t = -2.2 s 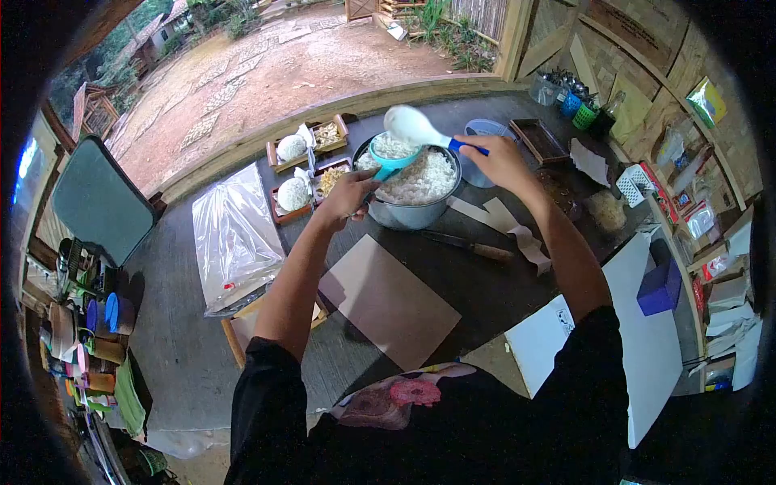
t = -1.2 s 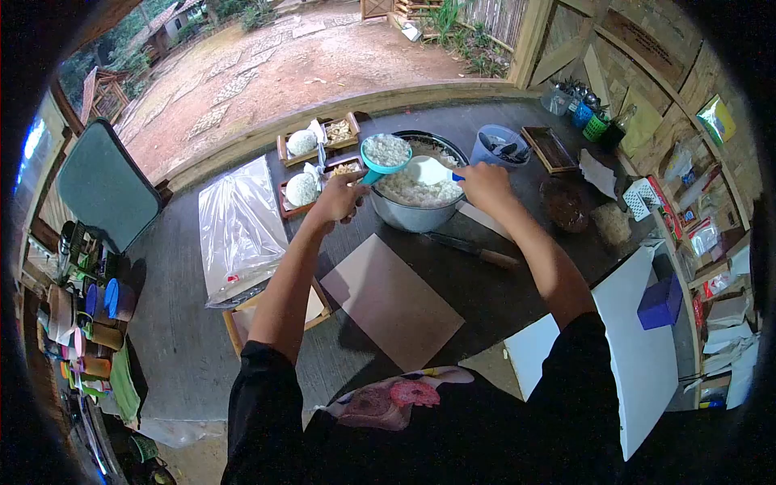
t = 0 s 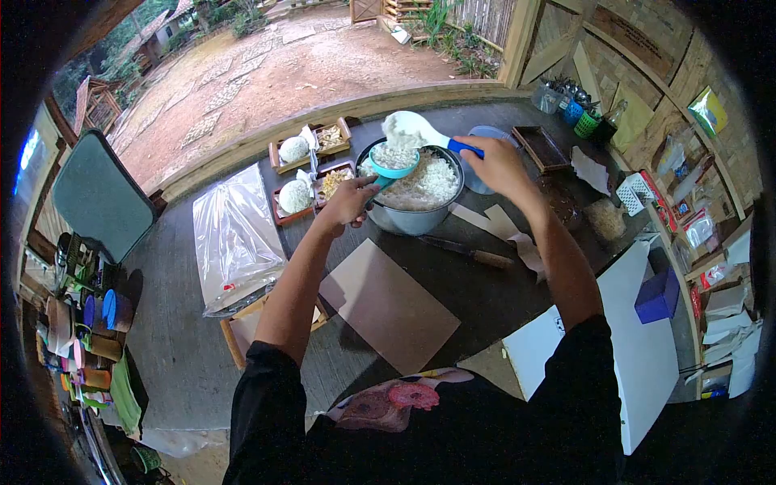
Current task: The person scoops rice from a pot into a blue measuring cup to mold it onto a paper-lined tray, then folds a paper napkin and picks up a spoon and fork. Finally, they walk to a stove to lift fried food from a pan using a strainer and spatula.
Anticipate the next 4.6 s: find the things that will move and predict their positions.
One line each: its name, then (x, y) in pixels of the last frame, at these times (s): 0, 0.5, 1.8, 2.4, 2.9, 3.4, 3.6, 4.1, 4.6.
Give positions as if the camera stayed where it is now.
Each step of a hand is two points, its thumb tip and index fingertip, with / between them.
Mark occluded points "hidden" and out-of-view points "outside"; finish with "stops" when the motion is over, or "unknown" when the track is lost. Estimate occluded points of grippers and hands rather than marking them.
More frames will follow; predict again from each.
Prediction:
white rice paddle with blue handle: (428, 135) (426, 146) (440, 141) (438, 128) (430, 129) (426, 142) (428, 130) (422, 151) (436, 147)
right hand: (465, 152)/(458, 140) (458, 159)/(454, 148) (473, 156)/(469, 144) (471, 146)/(468, 134) (460, 144)/(457, 133) (458, 157)/(454, 145) (457, 150)/(453, 138) (454, 166)/(450, 156) (467, 162)/(467, 151)

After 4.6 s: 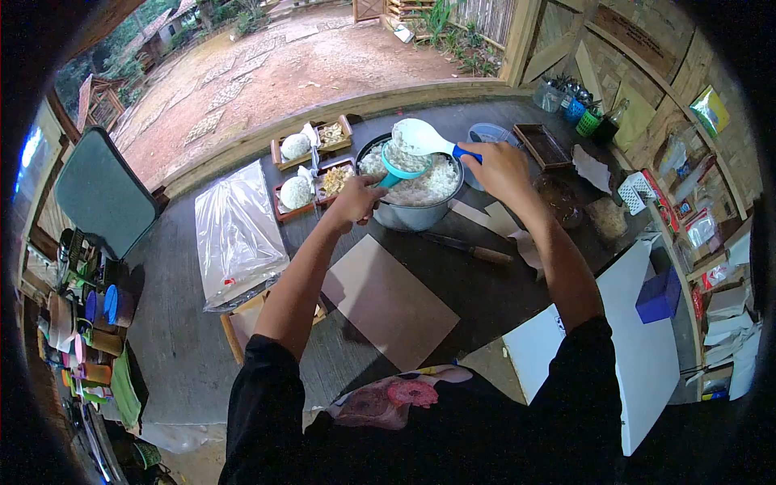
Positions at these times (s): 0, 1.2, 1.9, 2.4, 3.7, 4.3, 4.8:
turquoise measuring cup: (403, 167) (387, 164) (370, 196) (347, 233) (267, 306) (257, 324) (256, 322)
white rice paddle with blue handle: (435, 143) (444, 160) (433, 185) stops
molded portion of white rice: (404, 158) (390, 155) (371, 186) (344, 228) (253, 311) hidden hidden
left hand: (385, 192)/(387, 179) (373, 194)/(373, 180) (361, 243)/(366, 222) (338, 288)/(337, 261) (251, 362)/(245, 355) stops
right hand: (466, 158)/(466, 147) (469, 172)/(467, 165) (392, 236)/(391, 225) (345, 280)/(340, 273) (276, 335)/(278, 314) (280, 348)/(258, 326) (278, 343)/(257, 321)

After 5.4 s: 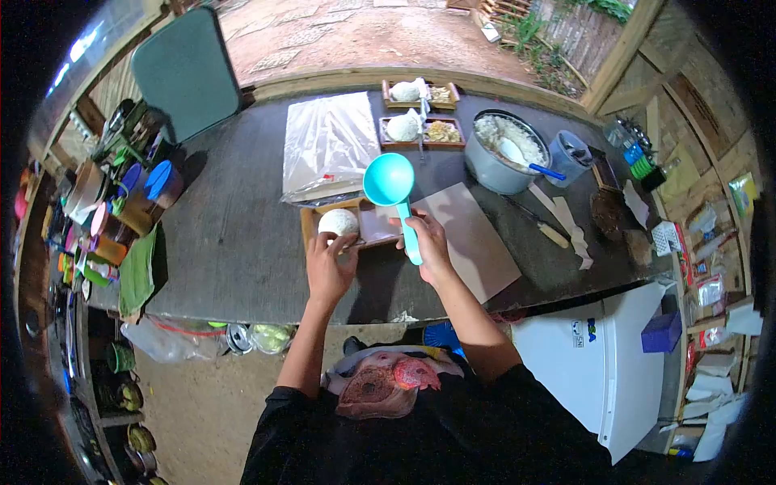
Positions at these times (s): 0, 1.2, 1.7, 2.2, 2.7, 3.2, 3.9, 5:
turquoise measuring cup: (390, 184) (508, 148) stops
left hand: (350, 250)/(350, 236) (519, 183)/(511, 165) (448, 304)/(451, 294) (365, 431)/(365, 426) (401, 425)/(401, 418) (526, 385)/(523, 377) (621, 286)/(624, 278) (620, 206)/(618, 200)
right hand: (408, 217)/(404, 210) (525, 169)/(515, 168) (520, 284)/(513, 280) (472, 427)/(474, 423) (514, 425)/(514, 422) (576, 393)/(576, 390) (644, 284)/(643, 282) (626, 207)/(626, 205)

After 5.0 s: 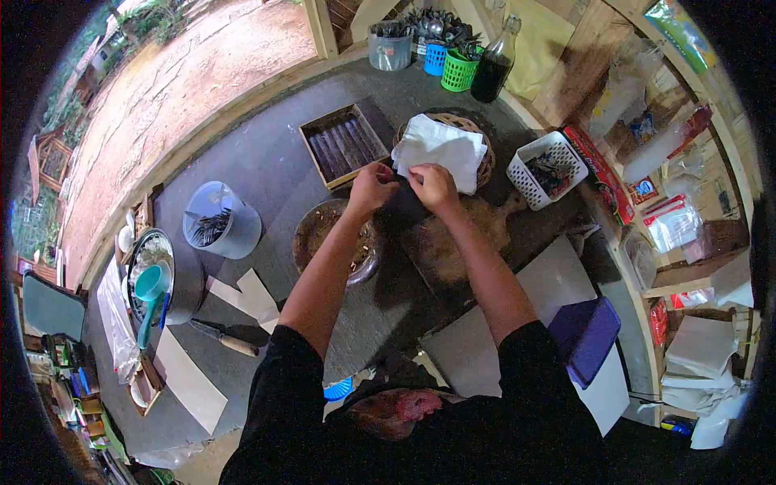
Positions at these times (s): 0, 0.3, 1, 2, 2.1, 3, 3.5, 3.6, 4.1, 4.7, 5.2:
white paper napkin: (439, 150) (439, 149) (438, 147) (440, 144) (441, 144) (440, 143) (440, 143) (440, 143) (435, 152) (431, 148) (245, 256)
left hand: (395, 185)/(388, 174) (400, 179)/(391, 172) (403, 172)/(395, 164) (414, 159)/(412, 153) (414, 160)/(414, 154) (414, 156)/(411, 152) (414, 155)/(412, 151) (413, 156)/(410, 152) (418, 158)/(418, 126) (395, 154)/(389, 145) (215, 289)/(208, 279)
right hand: (410, 176)/(412, 171) (412, 171)/(414, 168) (409, 170)/(414, 168) (418, 161)/(423, 157) (420, 160)/(422, 156) (425, 158)/(426, 157) (426, 163)/(429, 161) (427, 162)/(430, 162) (438, 141)/(439, 138) (434, 102)/(434, 101) (240, 264)/(227, 227)

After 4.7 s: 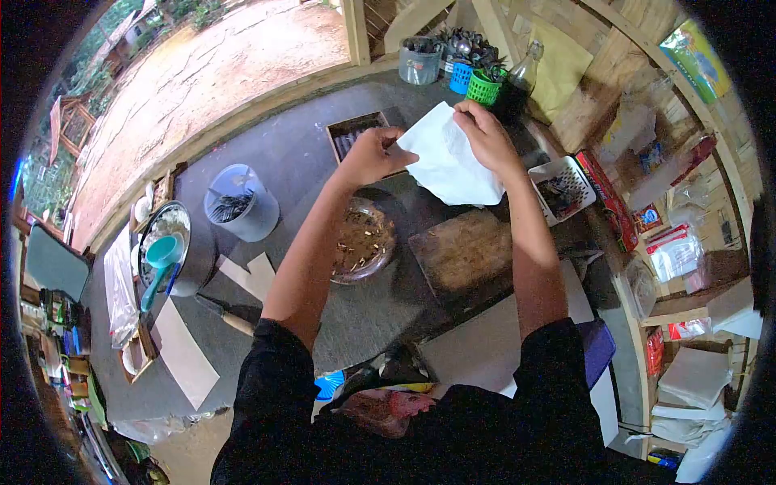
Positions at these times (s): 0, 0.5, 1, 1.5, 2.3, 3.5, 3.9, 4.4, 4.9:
white paper napkin: (449, 158) (274, 223) (182, 347) (223, 365) (218, 358) (221, 351) stops
left hand: (414, 159)/(410, 150) (231, 258)/(225, 249) (170, 378)/(162, 374) (214, 399)/(209, 391) (204, 391)/(194, 380) (209, 370)/(204, 366) stops
right hand: (454, 115)/(455, 115) (259, 237)/(252, 202) (189, 351)/(182, 344) (245, 380)/(233, 379) (229, 354)/(218, 332) (234, 351)/(223, 337) (240, 349)/(231, 334) stops

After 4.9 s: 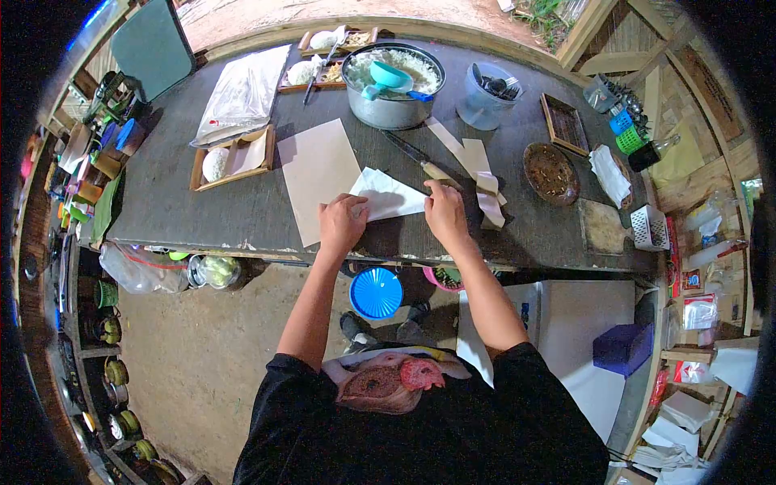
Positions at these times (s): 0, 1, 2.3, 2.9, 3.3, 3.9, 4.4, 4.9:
metal fork: hidden hidden hidden hidden hidden (490, 76) (510, 46) (422, 194)
metal spoon: hidden hidden hidden hidden hidden (501, 81) (533, 59) (417, 152)
left hand: (365, 210)/(364, 202) (391, 248)/(373, 214) (482, 108)/(481, 100) (486, 79)/(486, 76) (489, 71)/(489, 72) (488, 65)/(488, 65) (502, 14)/(499, 11) (393, 145)/(386, 139)
right hand: (428, 198)/(428, 182) (397, 248)/(404, 208) (521, 106)/(524, 103) (512, 95)/(513, 86) (511, 92)/(510, 85) (501, 76)/(504, 75) (548, 29)/(547, 39) (422, 140)/(416, 132)

